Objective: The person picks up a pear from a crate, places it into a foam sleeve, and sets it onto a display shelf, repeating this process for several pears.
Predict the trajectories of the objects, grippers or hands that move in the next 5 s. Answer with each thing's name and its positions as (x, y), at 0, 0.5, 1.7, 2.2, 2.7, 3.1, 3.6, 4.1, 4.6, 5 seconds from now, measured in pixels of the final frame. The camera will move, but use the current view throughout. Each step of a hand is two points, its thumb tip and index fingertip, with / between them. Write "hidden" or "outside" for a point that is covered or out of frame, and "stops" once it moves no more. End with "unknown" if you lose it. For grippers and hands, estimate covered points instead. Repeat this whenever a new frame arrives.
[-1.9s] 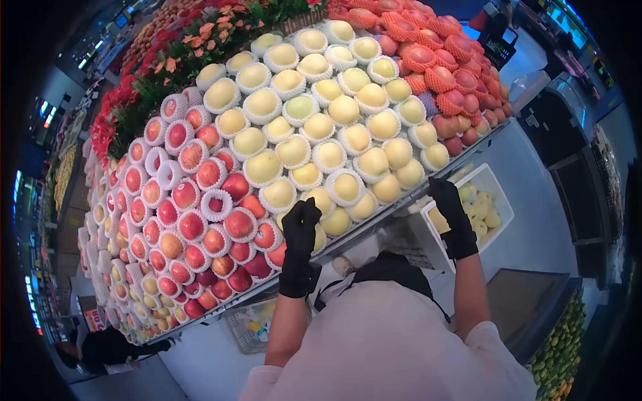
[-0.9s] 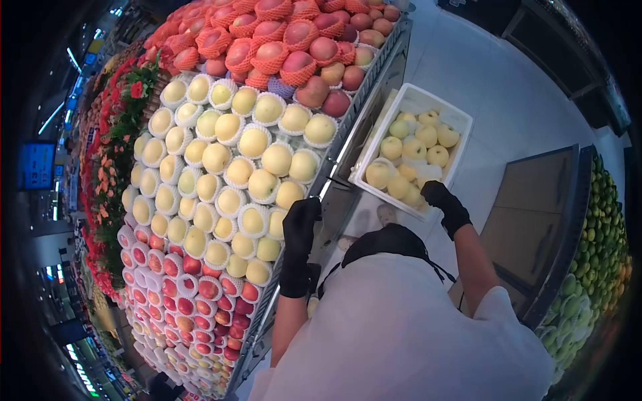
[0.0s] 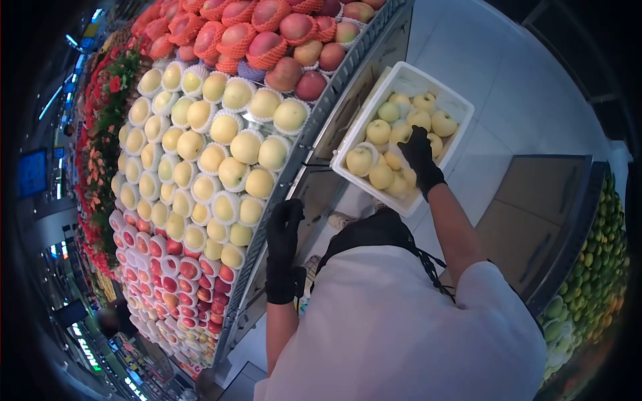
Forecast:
pale yellow pear: hidden hidden (364, 137) (334, 155) (310, 157) (324, 152) (288, 169) (214, 206) (179, 240) (166, 266)
white foam net sleeve: hidden hidden (349, 152) (327, 170) (281, 172) (261, 184) (244, 205) (207, 230) (196, 250) (189, 261)
left hand: (299, 210)/(299, 203) (294, 217)/(294, 210) (319, 187)/(298, 159) (296, 183)/(292, 169) (276, 190)/(280, 176) (250, 205)/(252, 187) (233, 224)/(231, 212) (201, 244)/(195, 240) (191, 261)/(189, 250) (176, 265)/(175, 247)
right hand: (400, 145)/(414, 128) (392, 144)/(412, 126) (370, 144)/(360, 125) (337, 164)/(335, 136) (314, 170)/(318, 126) (340, 153)/(329, 134) (305, 162)/(302, 146) (236, 216)/(227, 189) (193, 238)/(190, 206) (186, 268)/(165, 237)

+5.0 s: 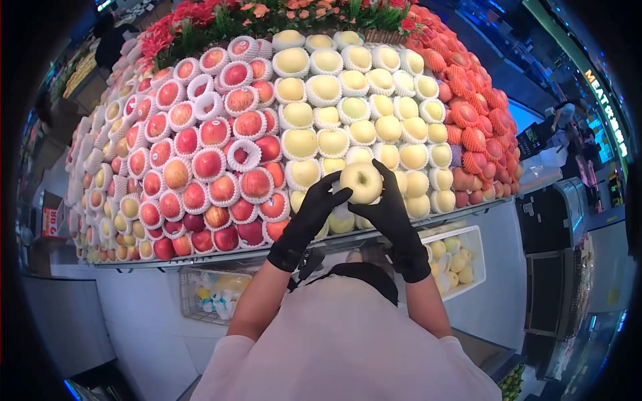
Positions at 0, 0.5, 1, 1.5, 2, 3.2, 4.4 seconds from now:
pale yellow pear: (361, 182) (336, 183) (347, 178) (367, 173) (360, 174) (351, 181) (333, 184)
white foam net sleeve: (339, 197) (315, 195) (324, 185) (330, 182) (336, 180) (334, 213) hidden
left hand: (351, 190)/(350, 173) (329, 197)/(324, 168) (339, 193)/(336, 161) (357, 190)/(355, 160) (356, 198)/(348, 157) (332, 187)/(343, 179) (331, 203)/(328, 177)
right hand: (350, 204)/(375, 163) (333, 210)/(345, 160) (341, 205)/(357, 156) (353, 194)/(379, 152) (357, 194)/(377, 152) (344, 209)/(365, 159) (329, 211)/(345, 160)

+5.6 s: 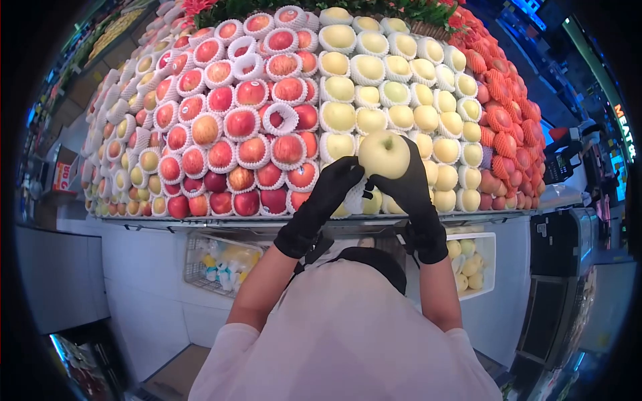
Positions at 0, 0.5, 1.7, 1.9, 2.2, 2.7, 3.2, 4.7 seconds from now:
pale yellow pear: (384, 156) (367, 155) (371, 150) (374, 148) (365, 149) (388, 151) (404, 152) (396, 161)
white foam net sleeve: (356, 194) (355, 192) (349, 178) (347, 171) (350, 176) (358, 152) (352, 148) (379, 151)
left hand: (363, 171)/(365, 163) (353, 168)/(359, 153) (349, 156)/(352, 141) (350, 157)/(348, 140) (355, 162)/(351, 138) (376, 178)/(367, 131) (342, 143)/(344, 127) (361, 157)/(362, 143)
right hand: (370, 178)/(390, 139) (384, 168)/(384, 151) (383, 161)/(387, 137) (384, 155)/(394, 132) (386, 156)/(392, 133) (384, 180)/(402, 129) (396, 170)/(406, 139) (379, 180)/(408, 140)

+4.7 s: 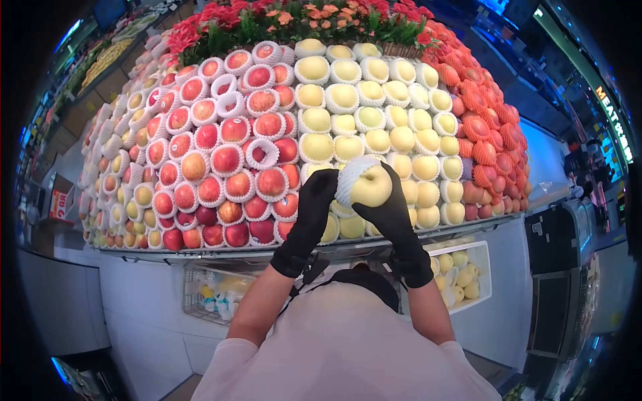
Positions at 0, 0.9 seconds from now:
pale yellow pear: (368, 185) (340, 188)
white foam net sleeve: (352, 177) (328, 177)
left hand: (336, 185)/(337, 172) (338, 201)/(325, 171)
right hand: (353, 205)/(379, 164) (341, 205)/(363, 171)

